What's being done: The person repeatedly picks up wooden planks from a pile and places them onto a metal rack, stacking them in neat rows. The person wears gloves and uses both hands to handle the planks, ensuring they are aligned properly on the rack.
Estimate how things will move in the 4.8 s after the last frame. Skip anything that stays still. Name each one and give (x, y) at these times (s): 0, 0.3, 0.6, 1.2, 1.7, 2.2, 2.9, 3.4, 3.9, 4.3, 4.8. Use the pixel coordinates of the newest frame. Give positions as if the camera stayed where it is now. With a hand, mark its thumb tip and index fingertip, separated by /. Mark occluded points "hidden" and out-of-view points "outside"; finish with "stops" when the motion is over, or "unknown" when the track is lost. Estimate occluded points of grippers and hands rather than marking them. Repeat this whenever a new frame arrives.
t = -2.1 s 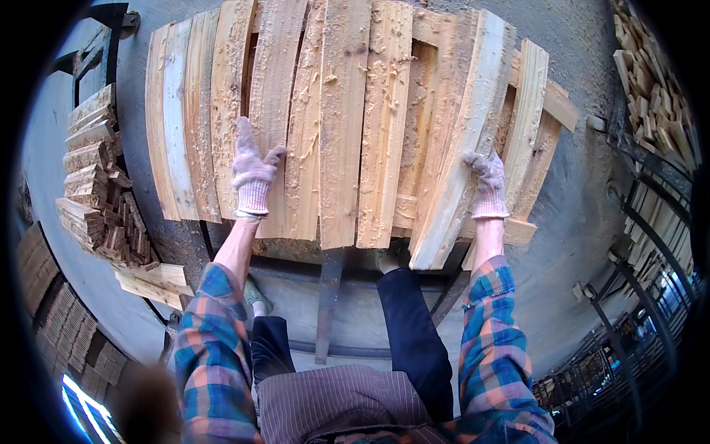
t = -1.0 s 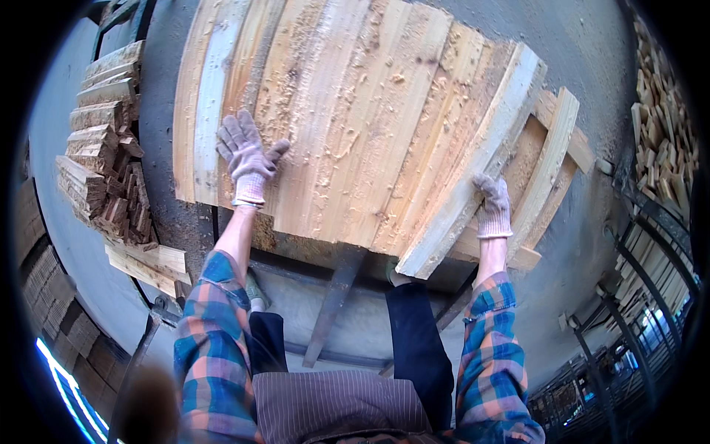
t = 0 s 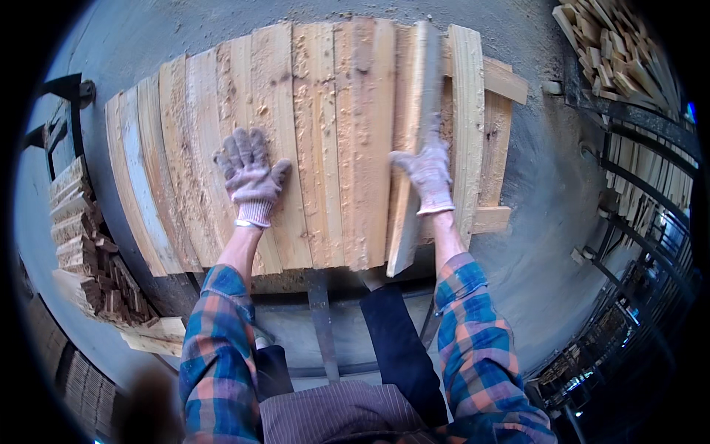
gray-streaked wooden plank: (416, 144) (430, 131) (428, 131) (431, 143) stops
pale yellow wooden plank: (467, 128) (467, 128) (467, 128) (473, 137) (475, 188) (334, 110) (473, 149) (232, 304) (246, 286) (223, 302) (198, 197)
right hand: (388, 160)/(439, 118) (403, 154)/(447, 118) (410, 150)/(444, 120) (448, 162)/(487, 134) (461, 215)/(482, 186) (323, 177)/(368, 114) (461, 180)/(489, 139) (306, 314)/(288, 275) (341, 291)/(333, 255) (310, 309)/(285, 271) (265, 235)/(230, 205)

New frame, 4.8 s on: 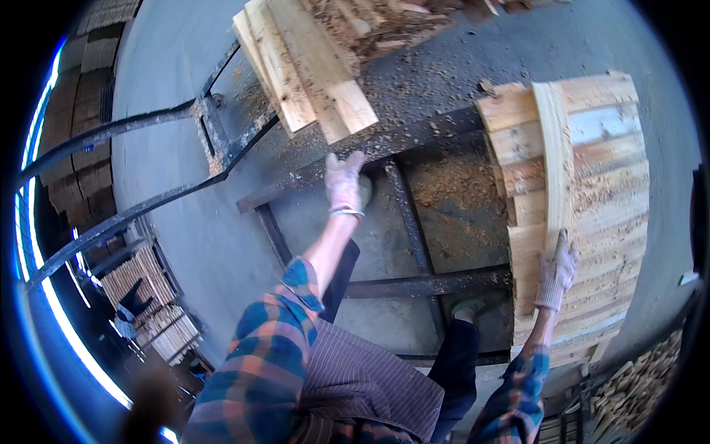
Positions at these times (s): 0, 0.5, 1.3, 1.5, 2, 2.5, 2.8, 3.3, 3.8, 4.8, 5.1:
pale yellow wooden plank: (557, 178) (556, 194) (556, 194) (556, 194) (526, 196) (536, 193) (541, 197) stops
whitish wooden plank: (331, 61) (319, 47) (527, 161) (617, 182) (625, 161) (636, 159) (636, 180) stops
thin wooden plank: hidden hidden (310, 65) (310, 65) (310, 65) (310, 65) (310, 65) (310, 65) (278, 70) stops
left hand: (363, 156)/(339, 153) (344, 191)/(352, 195) (528, 244)/(522, 218) (546, 243)/(569, 198) (520, 190)/(542, 186) (527, 180)/(545, 184) (514, 181)/(520, 154) (311, 131)/(285, 129) (274, 169)/(280, 167) (385, 5)/(383, 10) (402, 41)/(405, 44)
right hand: (538, 255)/(564, 226) (360, 131)/(370, 91) (507, 274)/(544, 228) (585, 266)/(611, 236) (618, 222)/(631, 197) (625, 203)/(638, 178) (548, 228)/(569, 199) (366, 140)/(387, 120) (290, 152)/(305, 136) outside outside/(440, 19)

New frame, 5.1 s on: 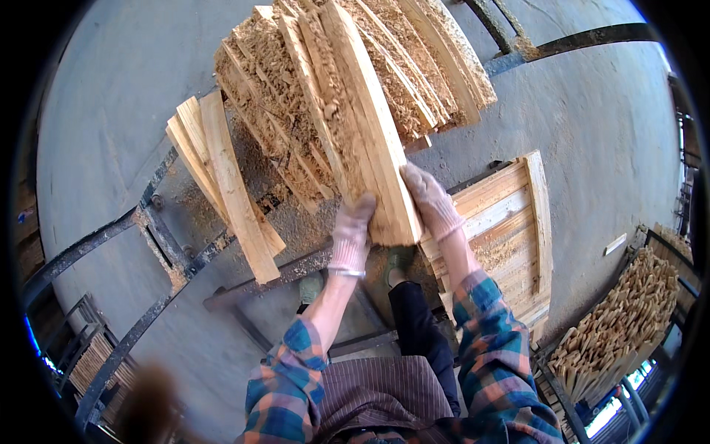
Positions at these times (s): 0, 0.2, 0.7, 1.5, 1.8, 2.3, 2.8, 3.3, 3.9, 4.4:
bundle of wooden planks: (355, 122) (370, 198) (365, 370) (395, 349) (498, 330) (516, 273) (515, 268) (514, 266) (512, 269) (518, 276)
reddish plank with gray patch: hidden hidden hidden hidden (518, 360) (507, 355) (523, 348) (516, 358) (463, 363) (494, 358)
left hand: (372, 211)/(369, 201) (367, 289)/(366, 268) (347, 418)/(350, 400) (363, 366)/(357, 347) (451, 361)/(459, 331) (479, 281)/(506, 271) (478, 279)/(504, 264) (478, 280)/(500, 261) (483, 264)/(502, 264) (481, 287)/(502, 267)
right hand: (405, 175)/(397, 173) (415, 253)/(399, 238) (384, 390)/(379, 379) (403, 346)/(389, 321) (494, 369)/(493, 342) (501, 359)/(503, 353) (504, 340)/(518, 347) (501, 353)/(515, 355) (454, 361)/(450, 359) (478, 362)/(493, 351)

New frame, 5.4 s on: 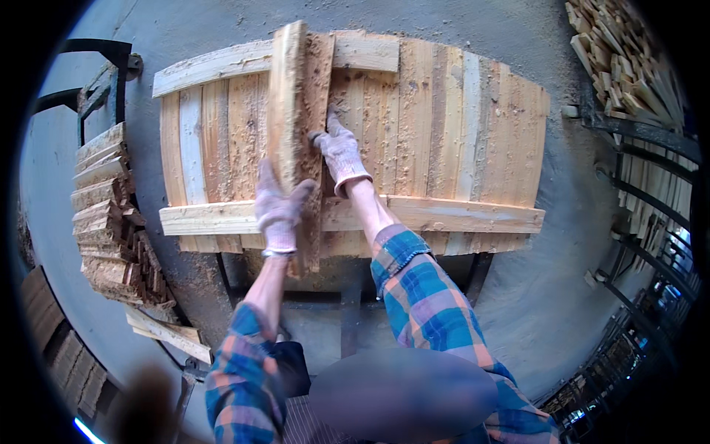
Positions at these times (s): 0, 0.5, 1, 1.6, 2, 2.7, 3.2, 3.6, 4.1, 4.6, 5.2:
bundle of wooden planks: (291, 139) (235, 127) (212, 132) (248, 124) (198, 152) (157, 198) stops
sawdust-covered brown plank: (317, 144) (435, 116) (453, 81) (471, 75) stops
sawdust-covered bundle of planks: hidden hidden hidden hidden hidden (104, 290) (104, 303) (114, 337) (144, 376) (242, 349) (190, 363)
left hand: (316, 183)/(259, 159) (265, 177)/(220, 165) (212, 199)/(211, 174) (273, 176)/(230, 164) (232, 185)/(184, 170) (159, 231)/(142, 231) (134, 294)/(151, 294) (167, 335)/(170, 327) (228, 408)/(231, 385) (278, 347)/(300, 340) (272, 399)/(269, 379)
right hand: (312, 135)/(328, 116) (446, 165)/(463, 116) (455, 82)/(435, 65) (398, 141)/(395, 98) (310, 189)/(296, 141) (311, 198)/(306, 147) (132, 253)/(145, 239) (156, 333)/(166, 318) (192, 372)/(214, 364) (308, 312)/(314, 308) (268, 368)/(268, 341)

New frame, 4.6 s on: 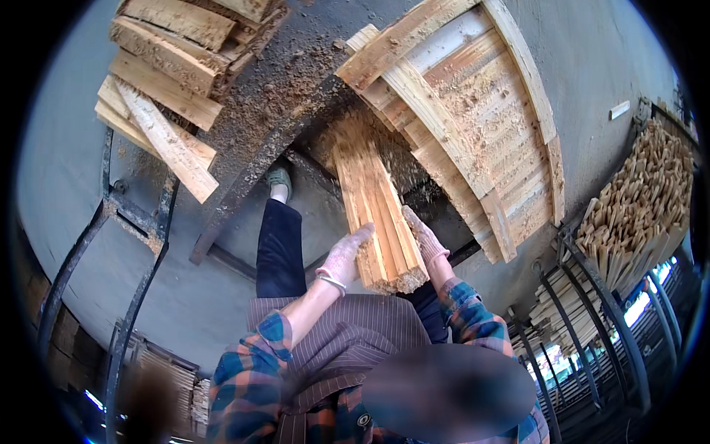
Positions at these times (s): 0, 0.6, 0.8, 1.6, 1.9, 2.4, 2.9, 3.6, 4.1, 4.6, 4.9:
thin wooden plank: (166, 139) (166, 139) (166, 139) (166, 139) (166, 139) (166, 139) (166, 139) (166, 139) (166, 139) (166, 139) (156, 129)
bundle of wooden planks: (405, 39) (405, 39) (405, 39) (405, 39) (415, 8) (422, 16) (422, 17) (419, 7) (414, 17) stops
sawdust-covered bundle of planks: (375, 211) (405, 201) (512, 143) (511, 121) (496, 106) (496, 94) (491, 90) (496, 98) (507, 139) (489, 119) (489, 119)
left hand: (368, 225)/(377, 230) (392, 279)/(376, 255) (464, 190)/(451, 151) (436, 60)/(429, 24) (395, 21)/outside (390, 18)/outside (413, 25)/outside (390, 22)/outside (422, 39)/outside (359, 59)/(311, 37) (191, 147)/(155, 170)
right hand: (410, 212)/(397, 210) (421, 246)/(403, 218) (481, 174)/(470, 150) (498, 134)/(503, 126) (480, 124)/(484, 115) (489, 110)/(489, 103) (466, 88)/(510, 87) (480, 91)/(514, 98) (503, 136)/(524, 135) (467, 113)/(482, 95) (250, 84)/(264, 34)

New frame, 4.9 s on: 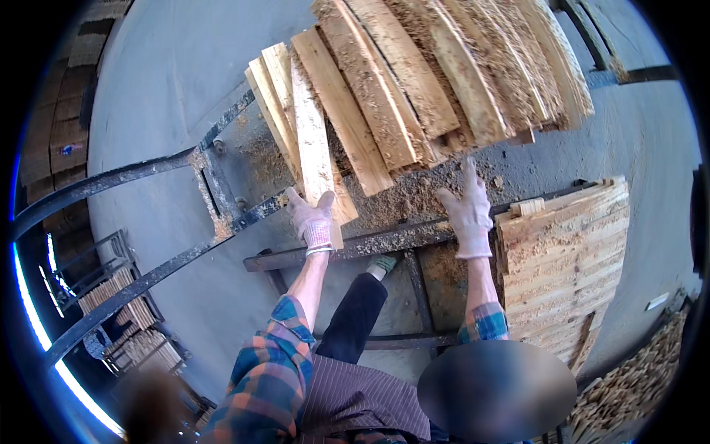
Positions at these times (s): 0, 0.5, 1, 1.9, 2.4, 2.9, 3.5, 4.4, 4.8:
thin wooden plank: (314, 150) (297, 148) (265, 152) stops
bundle of planks with dark bark: (372, 83) (372, 83) (372, 83) (359, 115) (369, 119) (357, 136) (418, 276) (631, 305) (627, 313)
left hand: (339, 195)/(291, 188) (316, 206)/(299, 190) (335, 173)/(308, 155) (365, 153)/(328, 140) (356, 166)/(342, 152) (359, 216)/(364, 215) (374, 316)/(384, 307) (575, 327)/(578, 313) (579, 341)/(585, 328)
right hand: (437, 195)/(471, 159) (417, 146)/(447, 109) (441, 125)/(468, 94) (392, 176)/(395, 179) (391, 187)/(394, 182) (363, 212)/(388, 174) (395, 379)/(423, 340) (583, 369)/(621, 335) (592, 347)/(599, 337)

